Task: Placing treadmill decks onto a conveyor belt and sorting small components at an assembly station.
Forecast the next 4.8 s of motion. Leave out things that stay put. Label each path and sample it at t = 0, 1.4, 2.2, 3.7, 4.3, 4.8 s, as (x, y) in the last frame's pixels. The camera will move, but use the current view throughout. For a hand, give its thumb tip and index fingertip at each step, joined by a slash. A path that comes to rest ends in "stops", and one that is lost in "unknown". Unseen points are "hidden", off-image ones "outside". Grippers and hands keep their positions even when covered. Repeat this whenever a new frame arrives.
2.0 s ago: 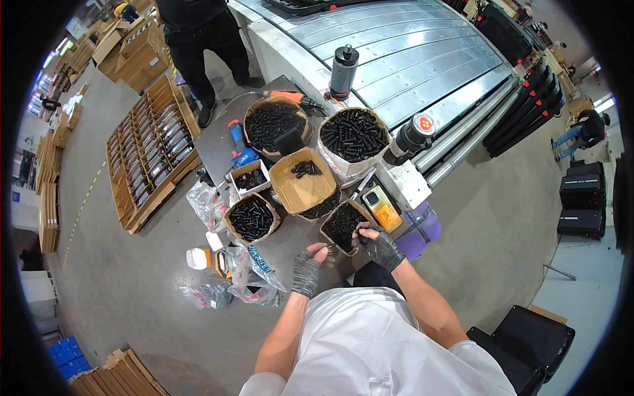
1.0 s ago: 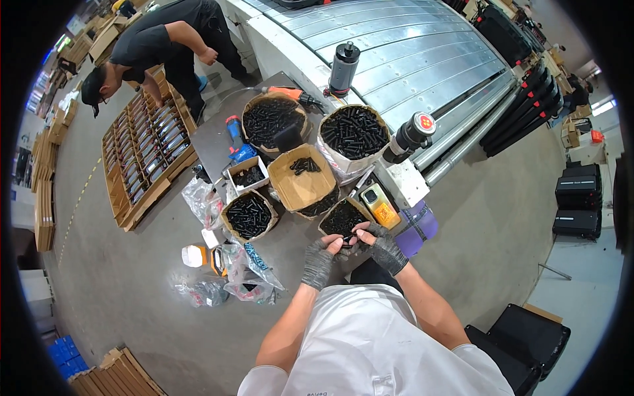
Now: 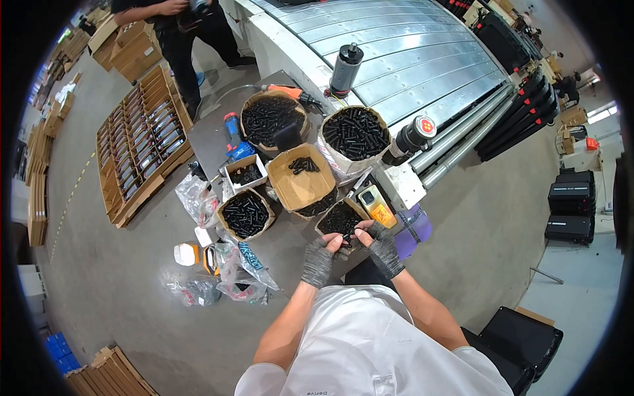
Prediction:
left hand: (340, 238)/(343, 236) (338, 234)/(345, 235) (329, 237)/(332, 231) (344, 234)/(342, 228) (343, 232)/(343, 227) (339, 227)/(337, 222)
right hand: (358, 232)/(357, 228) (366, 234)/(363, 235) (371, 241)/(358, 227) (367, 228)/(360, 233) (366, 228)/(359, 229) (359, 232)/(352, 229)

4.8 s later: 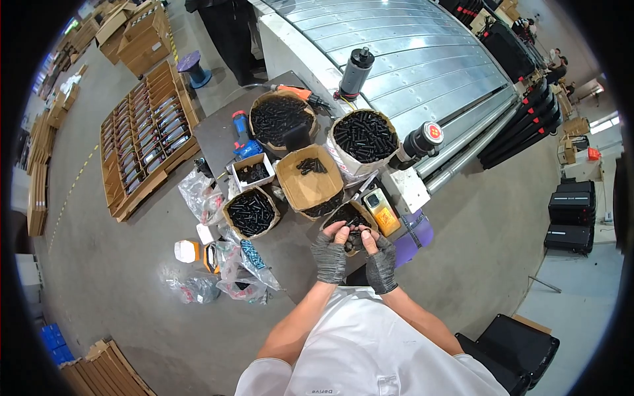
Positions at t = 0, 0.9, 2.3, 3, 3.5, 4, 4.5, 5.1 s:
black plastic tube: (355, 230) (347, 231) (310, 171) hidden hidden hidden hidden hidden
black plastic tube: hidden hidden hidden hidden (246, 221) (305, 264) (324, 247) (332, 239)
left hand: (345, 228)/(344, 223) (341, 229)/(343, 225) (260, 242)/(259, 237) (258, 219)/(255, 213) (254, 225)/(250, 215) (308, 266)/(307, 262) (328, 251)/(326, 244) (335, 242)/(333, 235)
right hand: (365, 234)/(359, 230) (355, 237)/(355, 229) (321, 182)/(313, 173) (369, 260)/(368, 256) (359, 247)/(358, 237) (341, 236)/(336, 226) (358, 231)/(352, 225) (369, 232)/(357, 225)

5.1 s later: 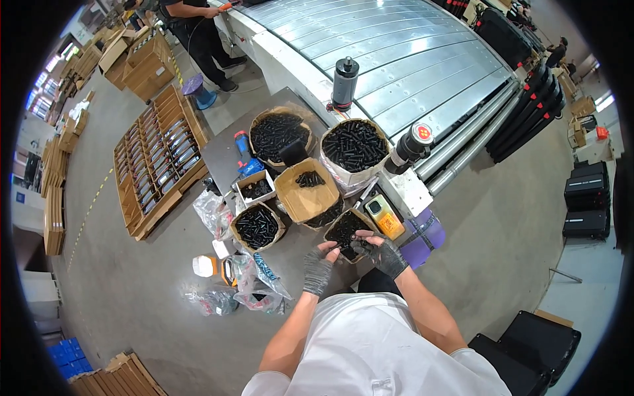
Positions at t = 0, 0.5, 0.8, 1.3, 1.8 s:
right hand: (370, 239)/(359, 233) (366, 241)/(359, 235) (366, 239)/(359, 235) (365, 242)/(358, 234) (358, 244)/(354, 237)

